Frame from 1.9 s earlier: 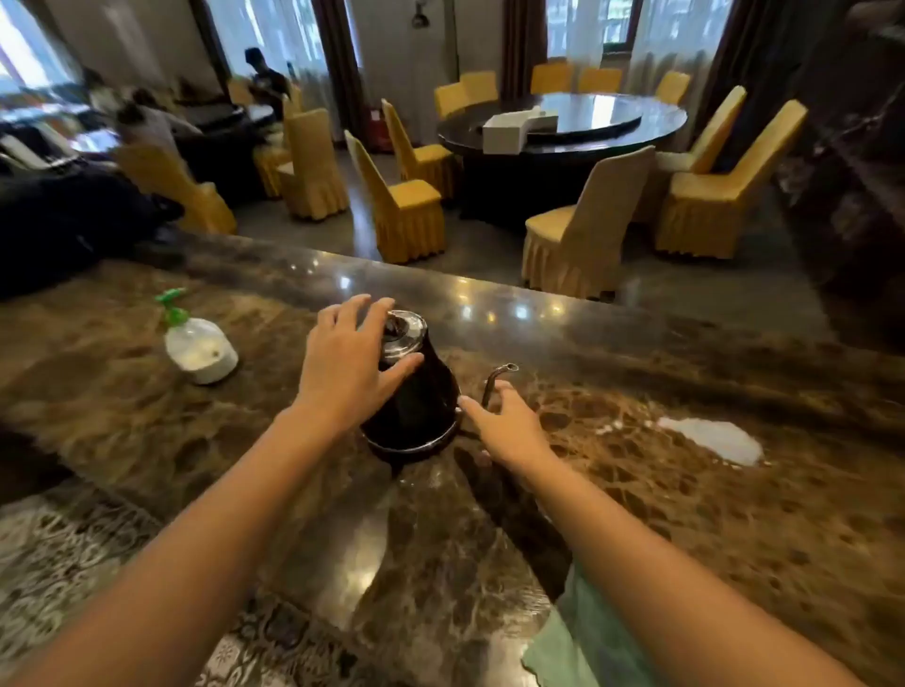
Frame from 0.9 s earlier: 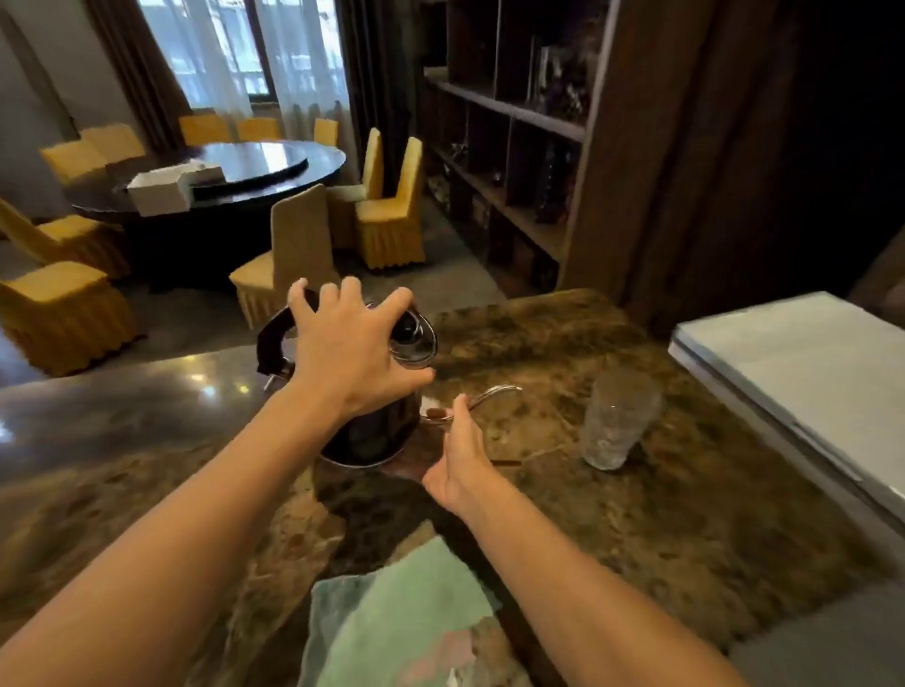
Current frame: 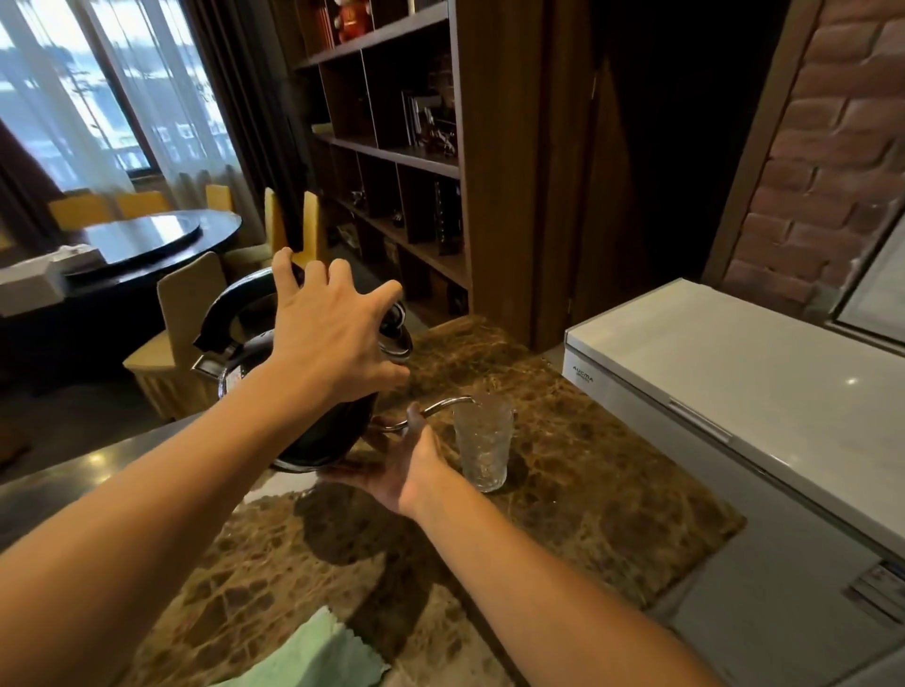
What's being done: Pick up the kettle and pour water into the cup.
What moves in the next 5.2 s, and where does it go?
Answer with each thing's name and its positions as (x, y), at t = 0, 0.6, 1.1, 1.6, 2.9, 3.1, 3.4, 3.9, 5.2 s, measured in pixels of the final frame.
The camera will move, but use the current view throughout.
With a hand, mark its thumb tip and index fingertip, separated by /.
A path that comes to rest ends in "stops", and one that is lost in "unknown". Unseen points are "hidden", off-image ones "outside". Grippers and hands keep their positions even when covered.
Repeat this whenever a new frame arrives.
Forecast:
black gooseneck kettle: (318, 391) (314, 389) (311, 382) (307, 377) (300, 372) (299, 373) (297, 371) (299, 366) (294, 342)
left hand: (417, 368)/(394, 288) (419, 368)/(394, 289) (417, 361)/(394, 284) (409, 356)/(389, 280) (414, 358)/(388, 278) (410, 358)/(385, 278) (406, 357)/(383, 277) (414, 353)/(387, 274) (409, 329)/(388, 255)
right hand: (405, 402)/(359, 418) (400, 396)/(354, 415) (398, 390)/(354, 408) (394, 387)/(352, 406) (382, 377)/(347, 400) (377, 378)/(347, 398) (360, 397)/(340, 393) (345, 422)/(329, 413) (348, 429)/(330, 377)

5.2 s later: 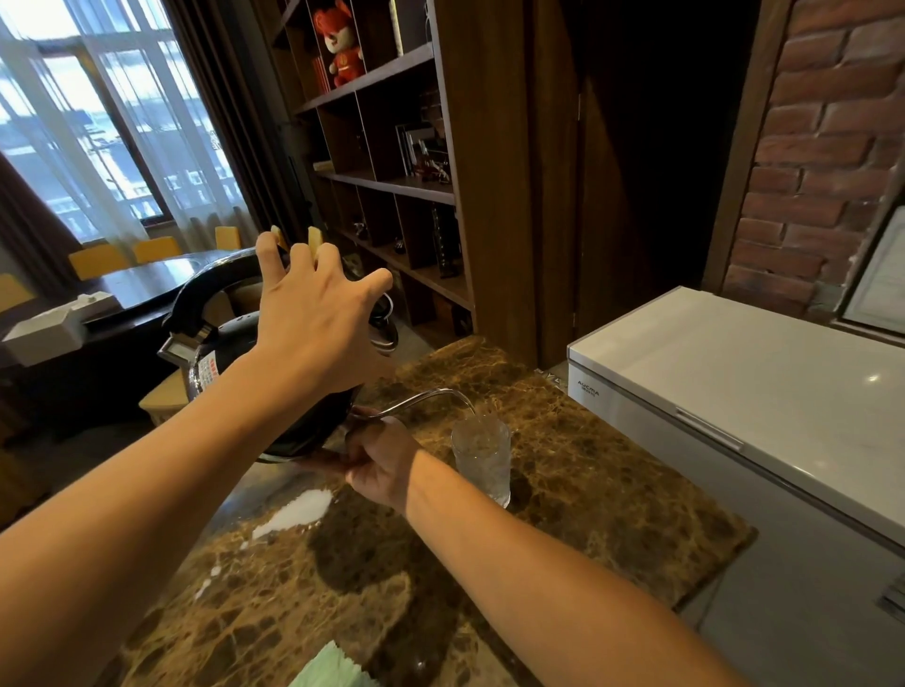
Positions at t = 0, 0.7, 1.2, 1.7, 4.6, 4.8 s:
black gooseneck kettle: (288, 378) (285, 365) (282, 355) (298, 348) (298, 364) (224, 466)
left hand: (397, 358)/(373, 289) (389, 346)/(371, 276) (387, 344)/(377, 269) (401, 345)/(398, 271) (377, 356)/(357, 286) (254, 420)/(197, 378)
right hand: (345, 459)/(327, 409) (334, 451)/(318, 398) (329, 448)/(317, 392) (335, 444)/(329, 385) (350, 421)/(333, 405) (313, 482)/(299, 462)

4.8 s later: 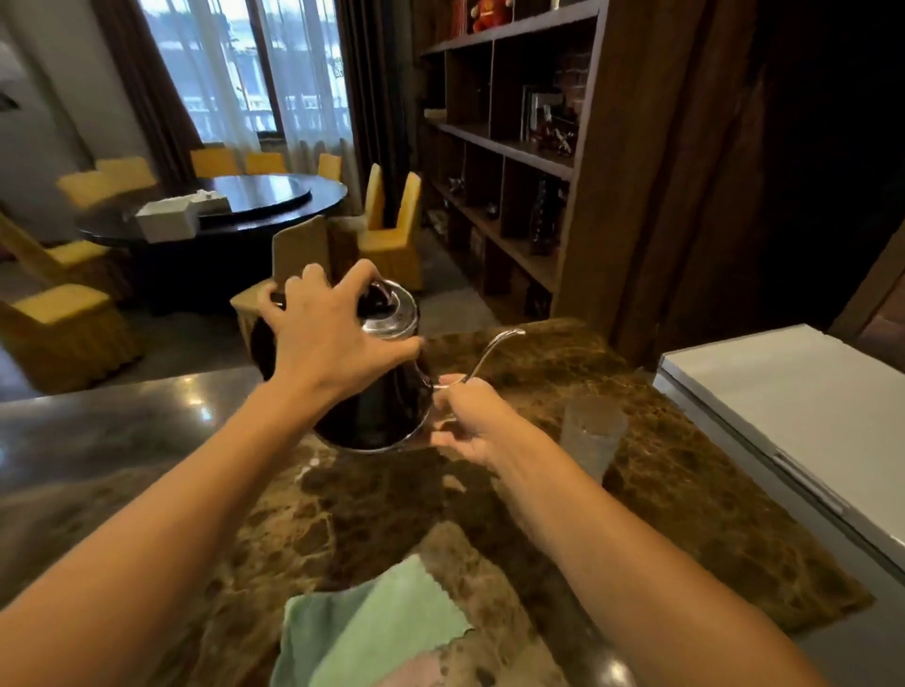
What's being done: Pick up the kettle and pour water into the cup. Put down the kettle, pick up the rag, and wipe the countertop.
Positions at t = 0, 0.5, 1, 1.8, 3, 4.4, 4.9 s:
black gooseneck kettle: (368, 373) (99, 565) (93, 543) stops
light green rag: (371, 630) (371, 630) (371, 630) (401, 434) (375, 478) (440, 472) (437, 493)
left hand: (419, 337)/(375, 285) (102, 497)/(48, 470) (148, 521)/(128, 511) (301, 544)/(262, 524) (307, 551)/(263, 530) (268, 616)/(226, 581) (261, 618)/(227, 584)
right hand: (436, 411)/(423, 389) (213, 569)/(193, 532) (294, 547)/(278, 512) (348, 445)/(365, 413) (318, 505)/(330, 458) (379, 485)/(396, 448) (373, 517)/(388, 472)

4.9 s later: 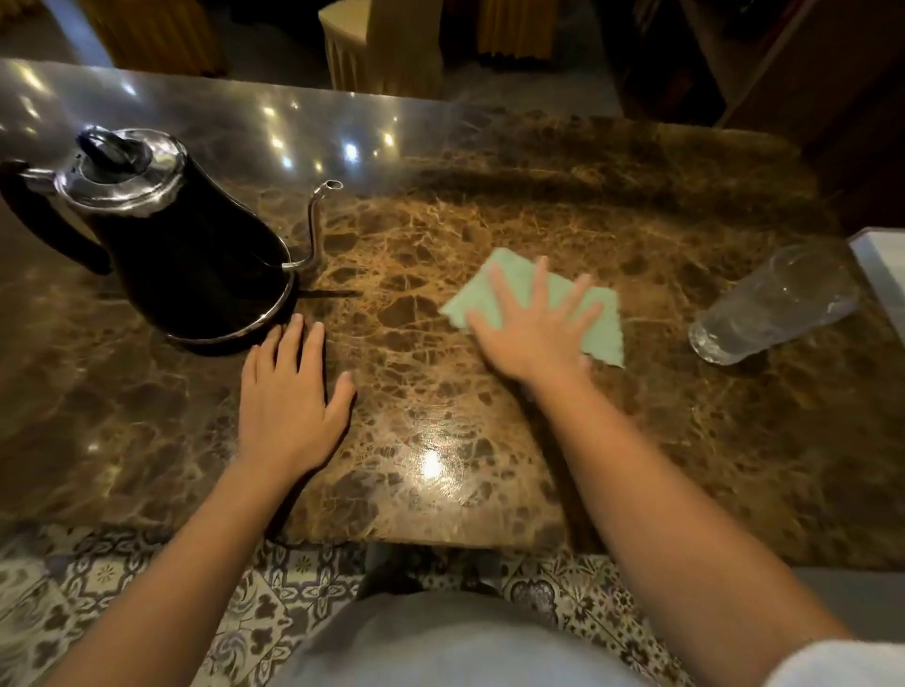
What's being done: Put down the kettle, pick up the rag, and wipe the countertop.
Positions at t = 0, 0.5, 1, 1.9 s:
light green rag: (536, 309) (537, 335) (568, 358) (627, 430)
left hand: (344, 371)/(312, 328) (344, 368)/(313, 331) (421, 384)/(398, 344) (422, 383)/(401, 341)
right hand: (467, 312)/(491, 270) (467, 343)/(489, 294) (491, 370)/(507, 316) (553, 443)/(553, 377)

